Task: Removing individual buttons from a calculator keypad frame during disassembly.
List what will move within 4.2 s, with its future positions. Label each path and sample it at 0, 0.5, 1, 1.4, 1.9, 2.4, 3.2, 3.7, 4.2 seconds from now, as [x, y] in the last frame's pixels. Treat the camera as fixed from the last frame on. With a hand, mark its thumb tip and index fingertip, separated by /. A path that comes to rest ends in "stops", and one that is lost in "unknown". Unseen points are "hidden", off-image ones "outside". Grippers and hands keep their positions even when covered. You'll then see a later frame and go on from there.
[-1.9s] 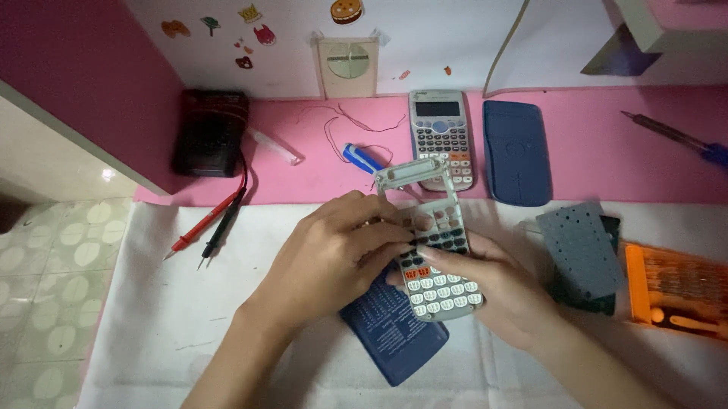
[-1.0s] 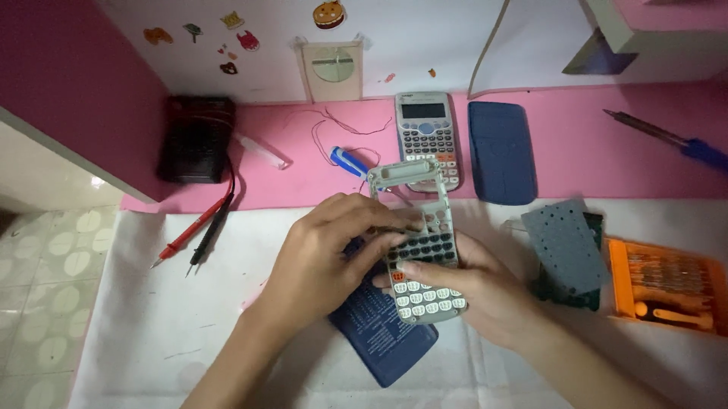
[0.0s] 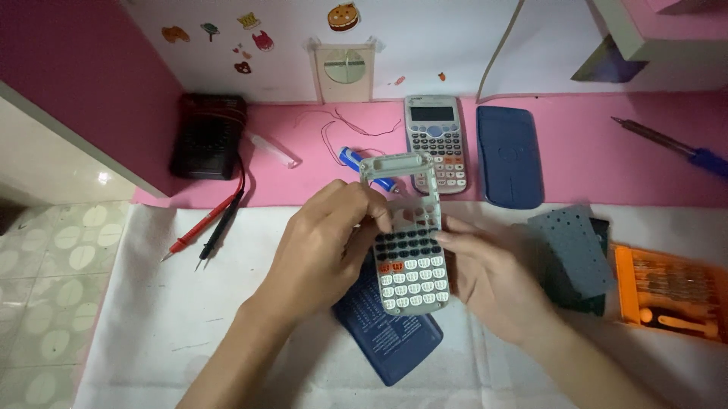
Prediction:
gray calculator keypad frame: [406, 235] [403, 234] [404, 217] [417, 209] [413, 213] [414, 216] [413, 216] [409, 218] [404, 225]
left hand: [371, 221]/[381, 228] [363, 220]/[375, 224] [377, 209]/[375, 201] [334, 247]/[341, 235] [341, 251]/[342, 247] [346, 218]/[339, 220] [348, 219]/[356, 216] [369, 215]/[371, 203] [365, 206]/[367, 191]
right hand: [442, 234]/[411, 220] [427, 244]/[401, 222] [434, 242]/[412, 219] [445, 232]/[426, 206] [440, 236]/[420, 205] [439, 236]/[421, 205] [441, 234]/[422, 204] [438, 240]/[421, 207] [432, 244]/[412, 217]

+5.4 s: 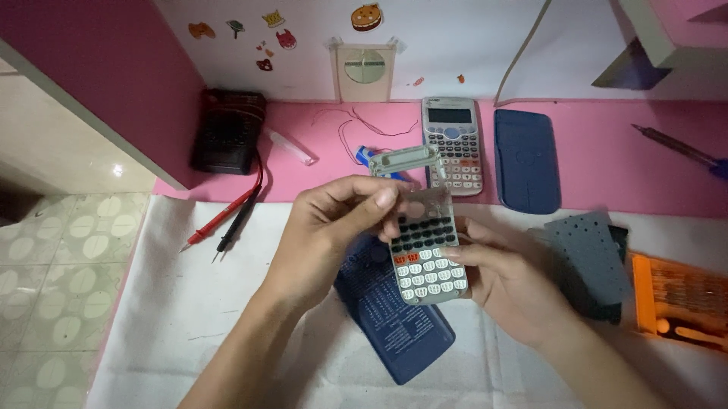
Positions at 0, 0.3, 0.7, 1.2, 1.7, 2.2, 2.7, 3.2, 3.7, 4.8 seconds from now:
gray calculator keypad frame: [421, 226] [418, 227] [416, 229] [412, 233] [408, 234] [410, 233] [412, 232] [411, 228] stops
left hand: [392, 195]/[405, 196] [386, 199]/[394, 185] [401, 206]/[407, 199] [410, 219]/[417, 205] [415, 227]/[421, 217] [413, 229]/[426, 218] [419, 238]/[429, 217] [424, 237]/[435, 210] [440, 253]/[450, 220] [380, 188]/[362, 181]

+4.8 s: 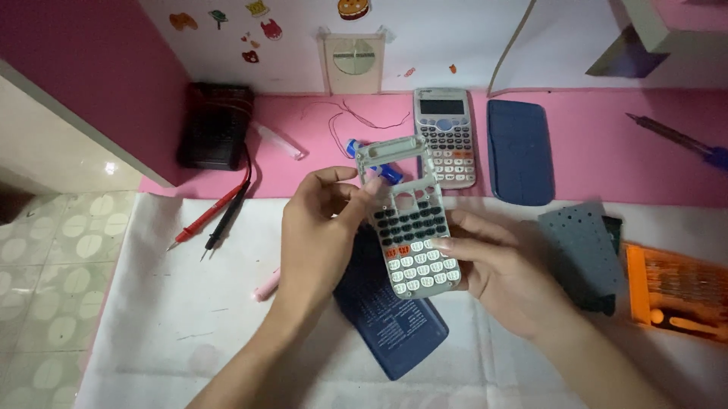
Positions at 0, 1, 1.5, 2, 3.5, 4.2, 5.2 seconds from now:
gray calculator keypad frame: [409, 218] [424, 234] [434, 233] [434, 231] [416, 244] [417, 244] [411, 248]
left hand: [373, 180]/[355, 174] [390, 192]/[392, 193] [391, 220]/[380, 211] [359, 262]/[365, 249] [420, 228]/[421, 222] [422, 226]/[422, 216] [432, 227]/[447, 224]
right hand: [438, 240]/[421, 208] [446, 229]/[420, 204] [440, 238]/[420, 211] [439, 235]/[418, 211] [421, 255]/[405, 197] [423, 258]/[405, 215] [419, 272]/[402, 227]

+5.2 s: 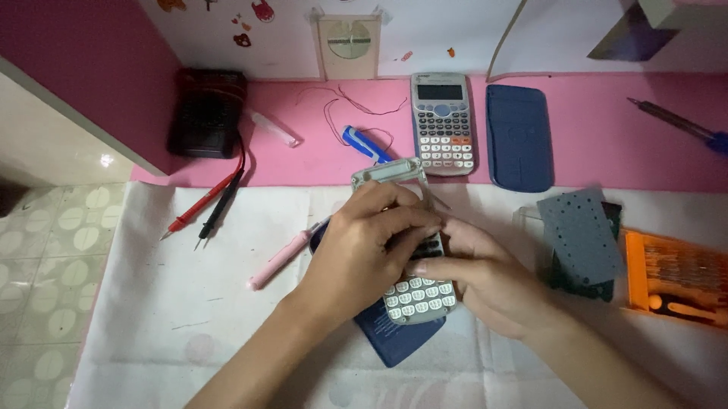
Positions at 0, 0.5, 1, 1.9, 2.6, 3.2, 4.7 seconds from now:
gray calculator keypad frame: [407, 242] [412, 239] [414, 235] [424, 235] [430, 235] [422, 239] [422, 239]
left hand: [428, 221]/[444, 218] [421, 224]/[439, 213] [368, 170]/[361, 152] [389, 192]/[388, 195] [398, 193]/[389, 197] [390, 193]/[387, 196] [391, 193]/[388, 193]
right hand: [416, 267]/[398, 221] [416, 261]/[399, 222] [419, 255]/[399, 211] [422, 251]/[404, 223] [414, 267]/[400, 231] [433, 215]/[407, 206] [457, 201]/[431, 192]

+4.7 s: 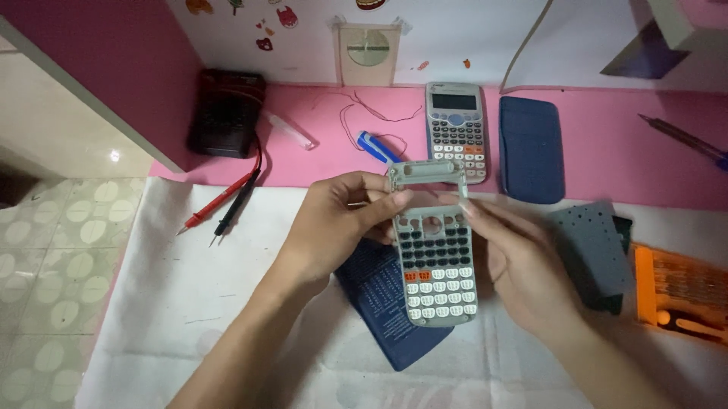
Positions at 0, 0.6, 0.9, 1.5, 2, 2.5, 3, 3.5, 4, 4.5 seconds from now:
gray calculator keypad frame: [435, 243] [433, 242] [449, 231] [449, 229] [444, 233] [441, 236] [456, 226] [472, 219] [462, 227] [485, 210]
left hand: [406, 197]/[402, 197] [403, 194]/[407, 190] [355, 207]/[350, 214] [355, 223]/[372, 223] [373, 224]/[368, 218] [378, 212]/[374, 210] [352, 206]/[359, 208] [399, 232]/[407, 219] [410, 220]/[415, 218] [390, 216]/[402, 207]
right hand: [470, 207]/[445, 198] [468, 217]/[459, 200] [482, 206]/[471, 190] [483, 204]/[471, 190] [477, 208]/[467, 193] [476, 209]/[465, 195] [492, 201]/[481, 190] [509, 190]/[495, 181] [496, 198]/[484, 190] [523, 182]/[508, 175]

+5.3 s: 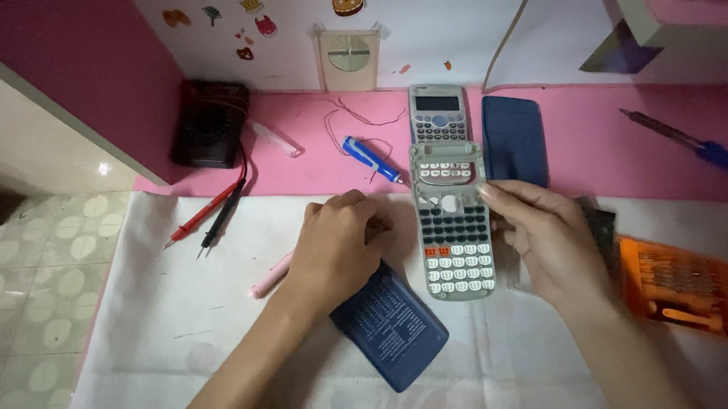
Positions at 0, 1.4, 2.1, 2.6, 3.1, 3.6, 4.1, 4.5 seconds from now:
gray calculator keypad frame: [453, 222] [425, 255] [418, 248] [424, 257] [426, 257] [427, 241] stops
left hand: [373, 238]/[381, 235] [418, 220]/[430, 207] [415, 223]/[437, 213] [437, 235]/[439, 233] [413, 254]/[447, 230] [428, 251]/[451, 226] [426, 216]/[435, 218] [398, 199]/[396, 207]
right hand: [485, 193]/[473, 183] [448, 222]/[435, 213] [451, 222]/[436, 208] [452, 222]/[432, 207] [452, 215]/[431, 197] [459, 213]/[448, 207] [462, 213]/[450, 210] [460, 209]/[437, 197]

